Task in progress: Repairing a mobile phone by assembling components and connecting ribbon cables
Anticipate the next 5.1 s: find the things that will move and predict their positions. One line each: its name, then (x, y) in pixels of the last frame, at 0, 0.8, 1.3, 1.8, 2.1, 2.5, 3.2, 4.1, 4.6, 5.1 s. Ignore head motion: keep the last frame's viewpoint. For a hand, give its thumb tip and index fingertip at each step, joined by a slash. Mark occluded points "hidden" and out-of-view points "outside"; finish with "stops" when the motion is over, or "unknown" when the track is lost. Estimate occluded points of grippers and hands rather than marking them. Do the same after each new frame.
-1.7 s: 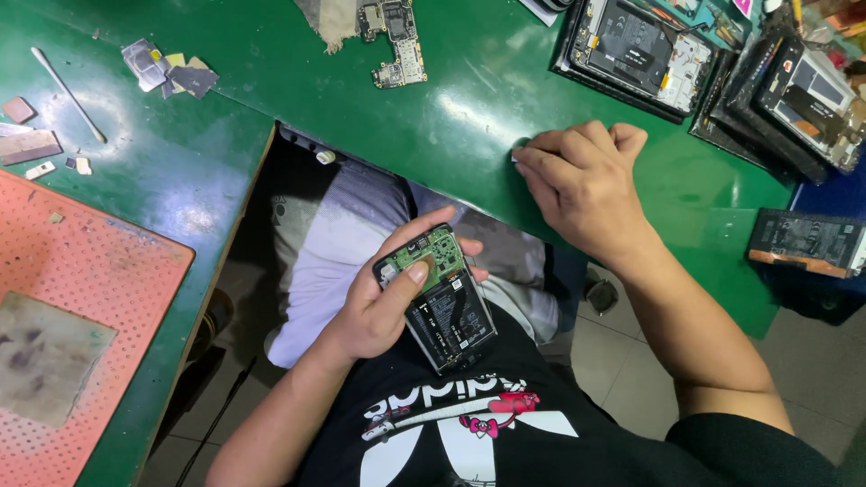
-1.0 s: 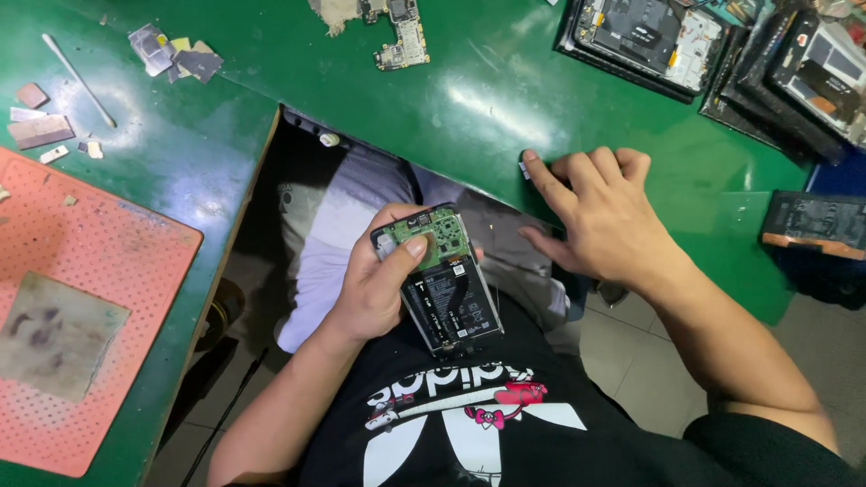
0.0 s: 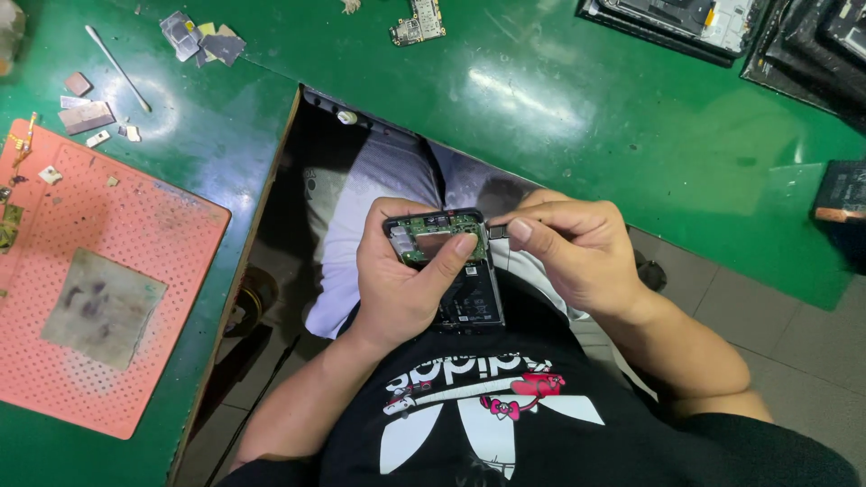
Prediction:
black Samsung smartphone with open back: (452, 273) (446, 267) (455, 275) (452, 265) (438, 248) (439, 248) (435, 242) (432, 246) (432, 249) (430, 258)
left hand: (466, 235)/(430, 217) (459, 227)/(424, 212) (472, 243)/(438, 221) (460, 231)/(429, 213) (430, 205)/(398, 199) (439, 217)/(418, 199) (458, 236)/(426, 206) (457, 242)/(422, 214) (457, 246)/(422, 221) (465, 263)/(428, 233)
right hand: (508, 227)/(496, 227) (533, 228)/(494, 219) (523, 243)/(504, 231) (502, 234)/(500, 186) (509, 232)/(511, 200) (495, 240)/(504, 225) (488, 249)/(499, 251) (487, 251)/(498, 253) (488, 255)/(498, 256) (483, 256)/(492, 251)

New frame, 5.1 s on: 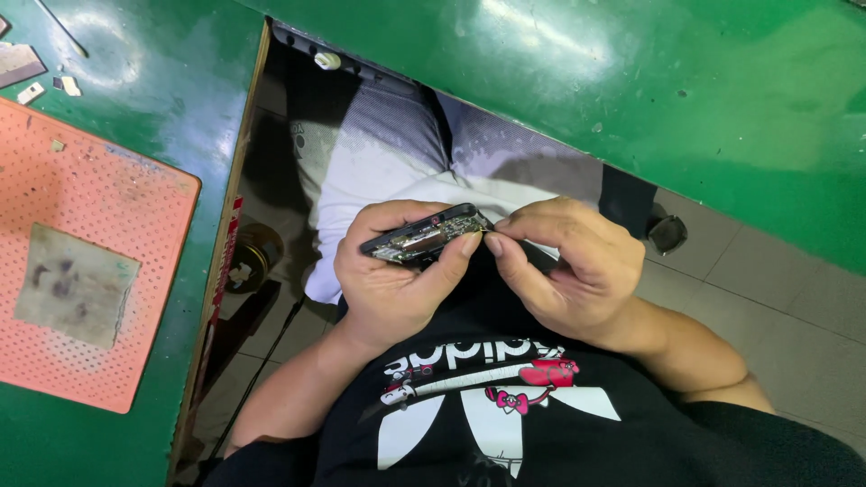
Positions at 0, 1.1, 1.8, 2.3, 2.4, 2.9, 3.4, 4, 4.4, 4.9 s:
black Samsung smartphone with open back: (430, 237) (430, 243) (433, 227) (447, 228) (444, 221) (635, 61) hidden (505, 48) (506, 53) (521, 16)
left hand: (471, 242)/(428, 207) (474, 253)/(431, 219) (457, 225)/(412, 193) (474, 213)/(435, 176) (474, 198)/(435, 157) unknown
right hand: (493, 236)/(504, 229) (495, 242)/(503, 240) (501, 234)/(505, 228) (497, 223)/(500, 216) (503, 225)/(503, 215) outside/(695, 4) unknown

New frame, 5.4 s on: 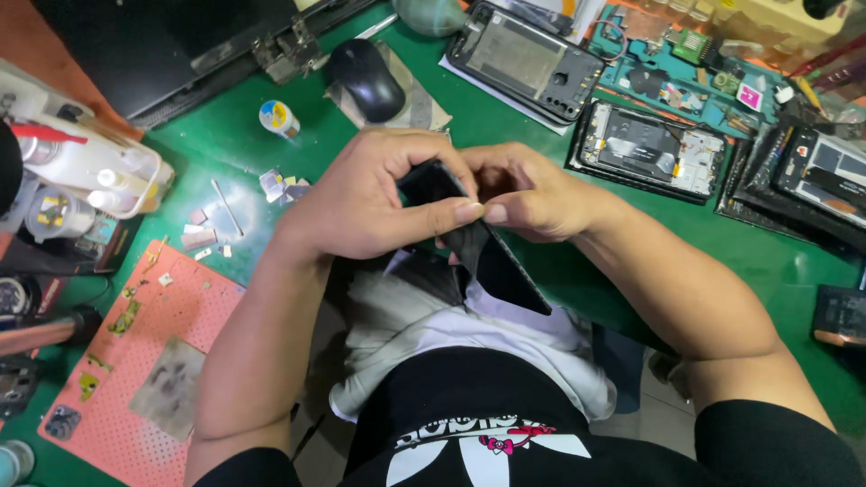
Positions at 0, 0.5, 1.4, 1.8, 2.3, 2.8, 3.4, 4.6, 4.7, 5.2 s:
black Samsung smartphone with open back: (478, 241) (476, 249) (536, 183) (527, 189) (522, 188) (510, 196) (503, 193) (510, 176) stops
U-shaped phone motherboard: hidden hidden hidden (446, 167) (434, 169) (409, 137) (400, 141) stops
left hand: (476, 202)/(468, 198) (479, 214)/(470, 209) (470, 146)/(450, 90) (456, 206)/(437, 155) (445, 207)/(444, 150) (396, 165)/(405, 106) (446, 195)/(453, 129) (512, 180)/(508, 168) stops
right hand: (485, 219)/(442, 202) (491, 221)/(465, 209) (557, 201)/(559, 197) (549, 217)/(549, 206) (543, 220)/(545, 209) (529, 227)/(526, 202) (536, 232)/(526, 187) (536, 225)/(538, 182) stops

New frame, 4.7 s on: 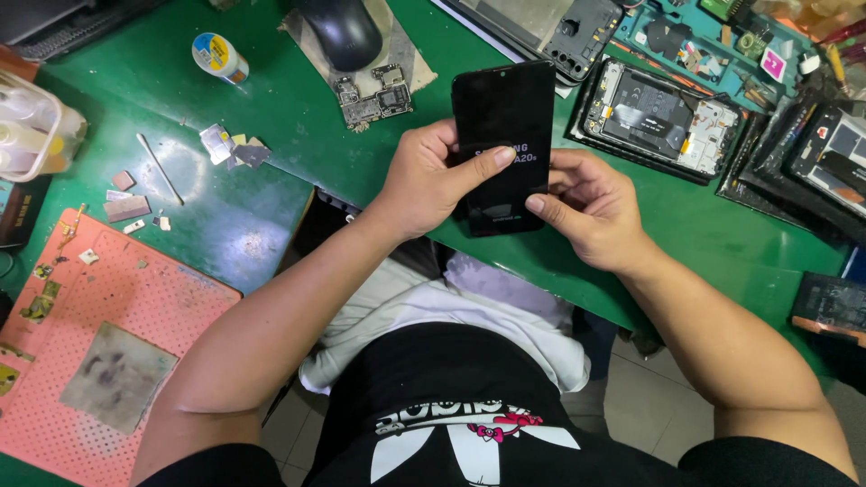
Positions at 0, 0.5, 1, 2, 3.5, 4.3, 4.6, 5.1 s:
left hand: (503, 154)/(498, 140) (503, 154)/(498, 141) (504, 151)/(497, 136) (506, 156)/(499, 141) (503, 158)/(499, 138) (504, 163)/(500, 145) (502, 160)/(498, 144) (494, 179)/(472, 169)
right hand: (527, 205)/(531, 155) (530, 205)/(532, 156) (524, 201)/(526, 152) (526, 205)/(531, 163) (528, 205)/(530, 164) (530, 199)/(532, 160) (528, 199)/(532, 160) (542, 188)/(542, 153)

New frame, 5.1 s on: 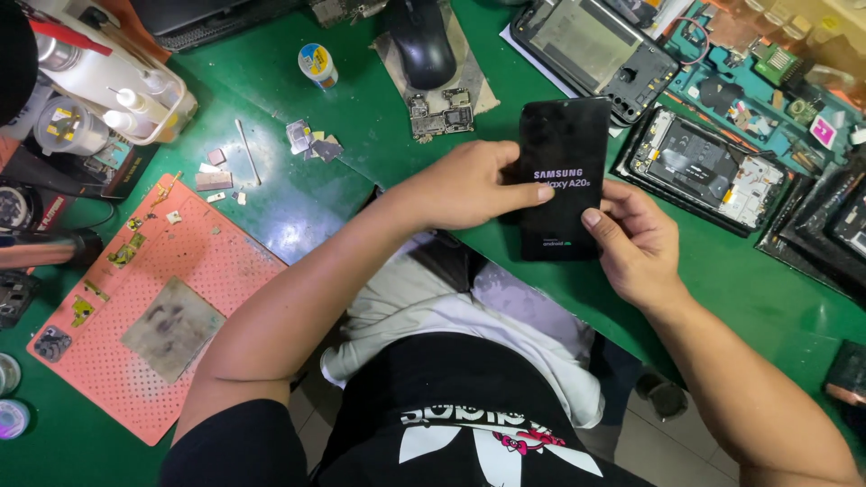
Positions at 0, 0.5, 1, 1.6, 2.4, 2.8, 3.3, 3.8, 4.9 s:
black Samsung smartphone with open back: (562, 179) (551, 178) (544, 180) (541, 181) (540, 181) (551, 174) (556, 184) (543, 196) (472, 254)
U-shaped phone motherboard: (441, 118) (440, 113) (451, 117) (452, 117) (451, 116) (450, 116) (457, 122) (365, 196) (199, 355)
left hand: (547, 193)/(525, 184) (407, 137)/(399, 92) (430, 145)/(411, 98) (429, 146)/(413, 97) (429, 147)/(409, 98) (428, 146)/(411, 98) (424, 141)/(415, 108) (333, 227)/(344, 187) (138, 405)/(129, 382)
right hand: (588, 213)/(591, 180) (579, 214)/(577, 181) (574, 214)/(572, 179) (574, 214)/(571, 177) (575, 214)/(572, 177) (583, 207)/(589, 172) (540, 249)/(598, 166) (523, 262)/(577, 193) (221, 357)/(187, 336)

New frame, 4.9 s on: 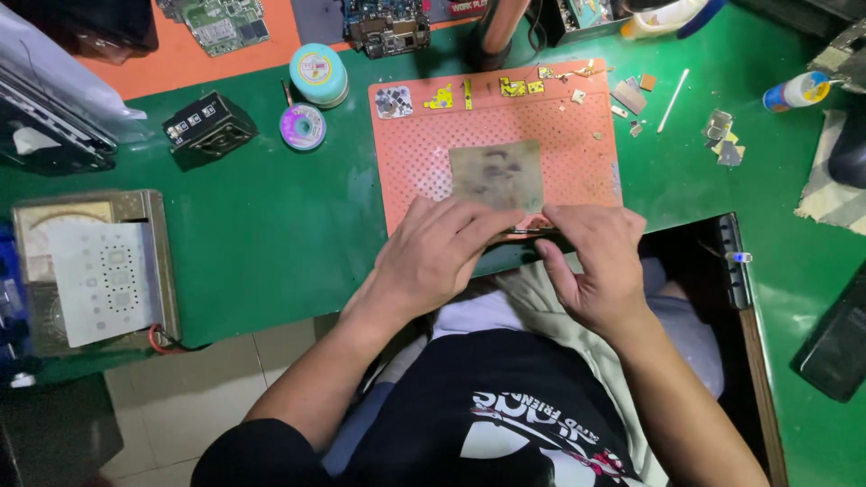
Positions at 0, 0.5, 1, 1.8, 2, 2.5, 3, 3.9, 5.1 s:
U-shaped phone motherboard: (530, 229) (523, 214) (522, 205) (520, 218) (515, 219) (511, 218) (513, 205) (514, 206) (638, 181)
left hand: (496, 232)/(520, 211) (501, 227)/(515, 195) (505, 223)/(509, 182) (501, 236)/(503, 189) (500, 243)/(496, 190) (495, 239)/(490, 189) (489, 230)/(480, 177) (485, 222)/(479, 182) (491, 234)/(483, 190)
right hand: (543, 245)/(555, 209) (546, 217)/(550, 195) (549, 203)/(542, 183) (547, 205)/(535, 188) (542, 210)/(533, 191) (519, 236)/(535, 187) (525, 223)/(549, 178) (529, 228)/(580, 177) (601, 221)/(648, 184)

